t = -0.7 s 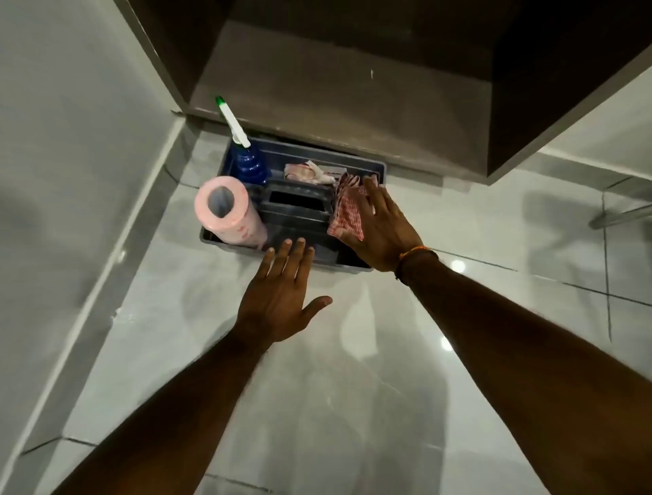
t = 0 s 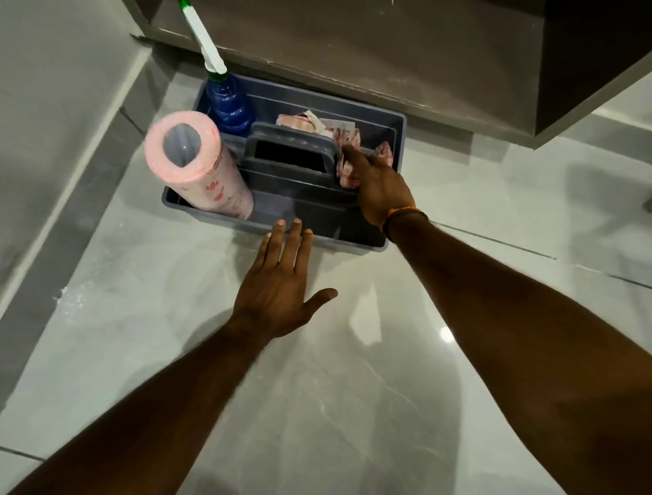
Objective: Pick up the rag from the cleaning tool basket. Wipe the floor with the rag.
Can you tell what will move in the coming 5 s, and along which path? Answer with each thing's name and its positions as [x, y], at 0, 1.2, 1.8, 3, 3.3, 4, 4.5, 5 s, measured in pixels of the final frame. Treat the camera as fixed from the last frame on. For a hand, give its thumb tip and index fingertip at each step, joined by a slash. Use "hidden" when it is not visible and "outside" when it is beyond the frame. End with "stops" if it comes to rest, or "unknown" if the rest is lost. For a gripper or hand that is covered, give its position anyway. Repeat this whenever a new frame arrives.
red and white checkered rag: [362, 159] [238, 232] [118, 245] [124, 220] [136, 202] [63, 345] [40, 400] [47, 384]
left hand: [335, 287]/[305, 230] [194, 360]/[153, 303] [166, 397]/[133, 355] [175, 404]/[139, 365] [176, 403]/[139, 364] [182, 424]/[154, 390] [158, 447]/[161, 424] [171, 455]/[149, 412]
right hand: [348, 178]/[345, 145] [262, 218]/[241, 216] [124, 283]/[126, 254] [91, 257]/[99, 224] [135, 232]/[115, 206] [62, 381]/[32, 356] [55, 435]/[0, 423] [67, 411]/[18, 403]

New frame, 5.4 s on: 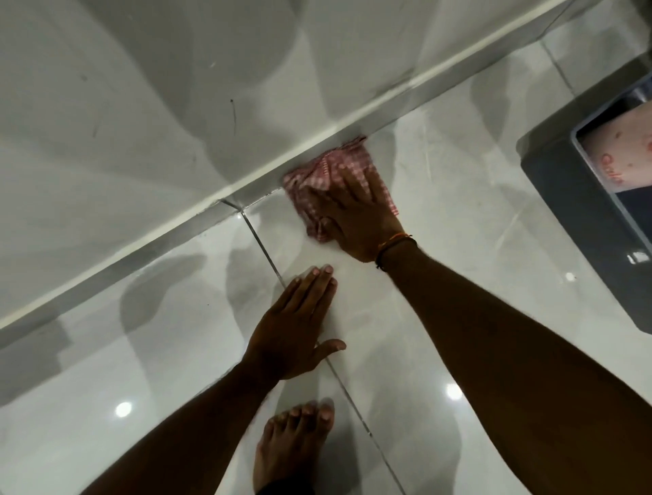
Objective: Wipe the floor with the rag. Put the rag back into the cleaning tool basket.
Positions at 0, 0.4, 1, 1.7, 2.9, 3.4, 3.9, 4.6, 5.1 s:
red and white checkered rag: [336, 188] [357, 173] [510, 94] [495, 106] [307, 204] [450, 117] [485, 107] [552, 241] outside
left hand: [345, 339]/[328, 281] [338, 331]/[318, 274] [357, 303]/[332, 247] [354, 302]/[330, 248] [307, 309]/[270, 264] [347, 287]/[317, 238] [375, 260]/[350, 210] [520, 311]/[480, 233] outside
right hand: [326, 219]/[312, 187] [336, 206]/[330, 174] [465, 107]/[488, 78] [452, 125]/[472, 94] [309, 238]/[289, 209] [423, 156]/[416, 121] [448, 144]/[456, 105] [543, 293]/[547, 244] outside

